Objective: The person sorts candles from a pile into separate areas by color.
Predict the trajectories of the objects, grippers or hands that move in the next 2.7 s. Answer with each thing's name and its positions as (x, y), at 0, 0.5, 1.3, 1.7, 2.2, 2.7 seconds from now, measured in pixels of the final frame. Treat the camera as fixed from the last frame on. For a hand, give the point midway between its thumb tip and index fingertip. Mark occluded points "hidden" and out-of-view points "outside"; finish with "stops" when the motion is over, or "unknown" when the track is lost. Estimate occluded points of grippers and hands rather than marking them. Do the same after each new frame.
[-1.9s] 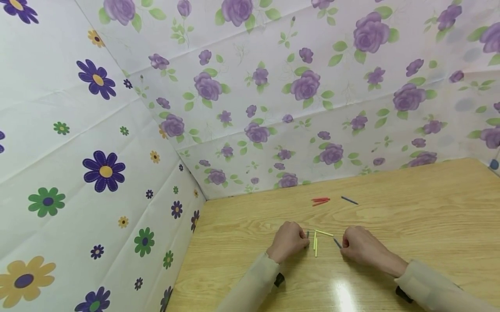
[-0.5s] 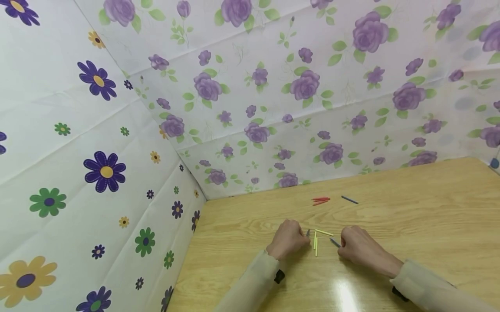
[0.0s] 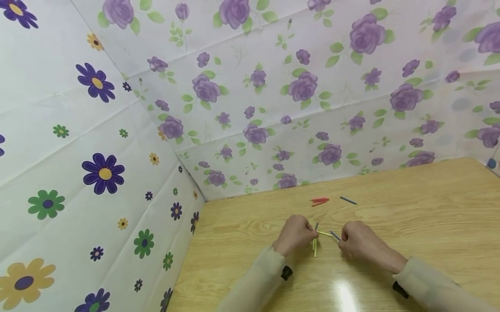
blue candle: (316, 229) (321, 225) (331, 218) (337, 214) (339, 209) (339, 206)
blue candle: (337, 237) (342, 229) (351, 214) (356, 210) (355, 202) (357, 200)
left hand: (306, 235) (313, 231) (324, 221) (329, 217) (331, 210) (331, 207)
right hand: (338, 244) (343, 236) (349, 221) (353, 216) (353, 209) (357, 206)

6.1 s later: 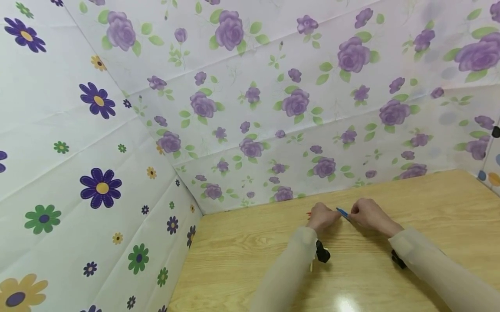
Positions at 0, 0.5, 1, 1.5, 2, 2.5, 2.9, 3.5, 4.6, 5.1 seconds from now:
left hand: (330, 216) (329, 216) (321, 218) (311, 227) (303, 244) (304, 255) (302, 256) (298, 259) stops
right hand: (344, 216) (340, 218) (330, 223) (326, 231) (321, 242) (321, 246) (322, 248) (321, 248) (323, 245) (324, 244)

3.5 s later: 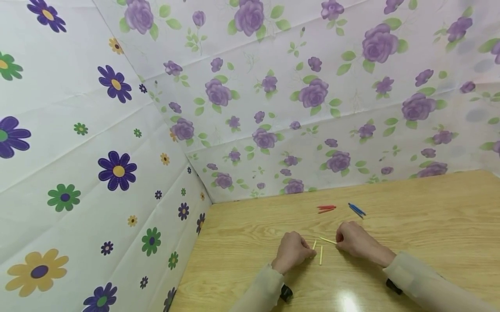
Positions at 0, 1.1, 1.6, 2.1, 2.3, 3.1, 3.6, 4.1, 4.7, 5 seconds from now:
yellow candle: (314, 247) (315, 247) (314, 244) (306, 237) (302, 231) (295, 221) (292, 216) (289, 213) stops
yellow candle: (329, 240) (328, 240) (329, 239) (326, 236) (321, 232) (310, 226) (303, 225) (295, 223) (292, 218) (293, 219)
left hand: (308, 253) (307, 254) (307, 250) (299, 241) (296, 236) (289, 225) (286, 220) (283, 217) stops
right hand: (332, 244) (333, 241) (334, 240) (331, 238) (327, 235) (315, 227) (307, 226) (301, 223) (299, 219) (299, 217)

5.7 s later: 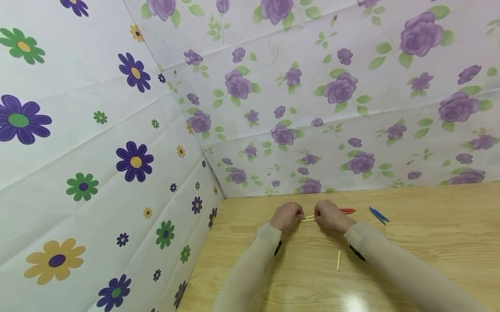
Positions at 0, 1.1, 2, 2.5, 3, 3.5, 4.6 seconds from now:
left hand: (300, 216) (307, 214) (319, 234) (325, 251) (330, 263) (330, 264) (321, 256)
right hand: (313, 218) (312, 215) (325, 226) (336, 238) (344, 250) stops

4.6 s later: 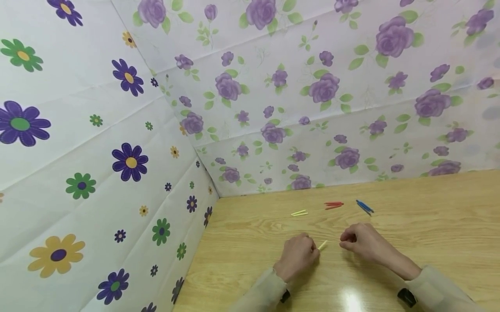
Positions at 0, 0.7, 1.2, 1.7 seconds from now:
yellow candle: (321, 247) (305, 232) (301, 225) (302, 221)
left hand: (311, 248) (295, 233) (294, 226) (294, 221)

